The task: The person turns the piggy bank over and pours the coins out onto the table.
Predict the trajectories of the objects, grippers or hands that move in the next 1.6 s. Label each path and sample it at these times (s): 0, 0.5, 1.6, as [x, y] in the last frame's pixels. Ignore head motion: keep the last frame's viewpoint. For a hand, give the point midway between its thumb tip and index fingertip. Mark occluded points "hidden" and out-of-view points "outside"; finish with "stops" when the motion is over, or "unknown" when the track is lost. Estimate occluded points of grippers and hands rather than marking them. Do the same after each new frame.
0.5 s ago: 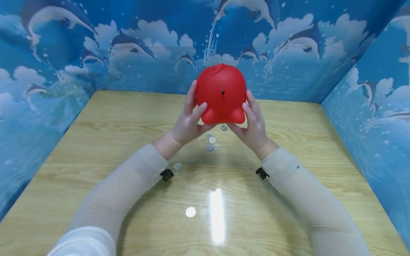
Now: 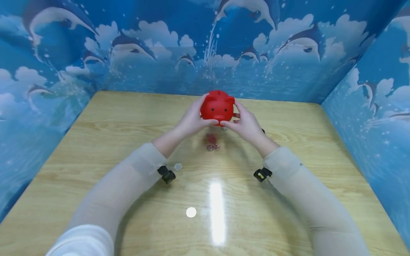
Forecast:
red piggy bank: [218, 108] [215, 116] [215, 108]

